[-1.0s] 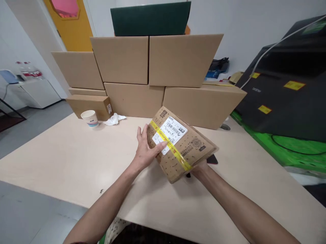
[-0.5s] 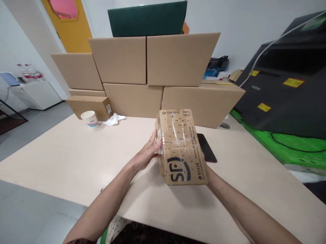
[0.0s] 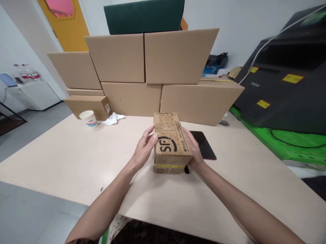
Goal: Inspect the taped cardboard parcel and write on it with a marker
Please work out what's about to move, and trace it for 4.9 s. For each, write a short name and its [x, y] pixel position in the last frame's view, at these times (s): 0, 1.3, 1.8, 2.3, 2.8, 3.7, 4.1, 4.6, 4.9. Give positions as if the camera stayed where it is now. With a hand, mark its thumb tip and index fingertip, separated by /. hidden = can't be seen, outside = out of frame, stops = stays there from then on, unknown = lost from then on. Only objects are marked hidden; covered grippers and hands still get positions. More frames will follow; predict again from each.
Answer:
small cardboard parcel with yellow tape: [171, 144] [163, 126] [160, 130] [163, 135] [165, 125] [168, 128] [169, 129] [169, 125] [170, 122]
black marker pen: [186, 169] [186, 169] [186, 165] [194, 169] [198, 160] hidden hidden hidden hidden
left hand: [157, 133]/[156, 125] [160, 144]/[136, 116] [155, 140]/[133, 115] [147, 129]/[135, 120] [139, 122]/[145, 127] [142, 126]/[151, 136] [154, 136]/[159, 145] [177, 143]/[151, 118] [168, 140]/[153, 115]
right hand: [184, 133]/[177, 126] [187, 158]/[172, 157] [189, 159]/[182, 163] [195, 162]/[186, 166] [192, 159]/[192, 163] [208, 146]/[200, 148] [194, 152]/[187, 153] [185, 157]/[178, 158] [192, 156]/[184, 157]

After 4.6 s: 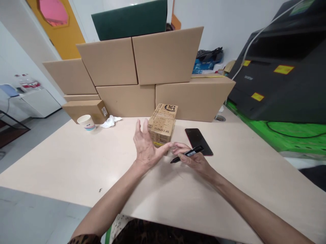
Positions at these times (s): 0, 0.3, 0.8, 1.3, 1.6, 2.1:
small cardboard parcel with yellow tape: [163, 124] [164, 121] [167, 125] [172, 134] stops
black marker pen: [187, 154] [194, 154] [196, 150] [217, 147] [209, 136] [224, 157]
left hand: [171, 141]/[145, 119] [163, 139]/[148, 115] [167, 140]/[155, 120] [157, 151]/[145, 117] [156, 156]/[146, 119] [158, 157]/[148, 120]
right hand: [180, 155]/[174, 156] [186, 154]/[179, 155] [190, 147]/[182, 150] [199, 146]/[198, 144] [185, 133]/[188, 138] [190, 147]/[188, 150]

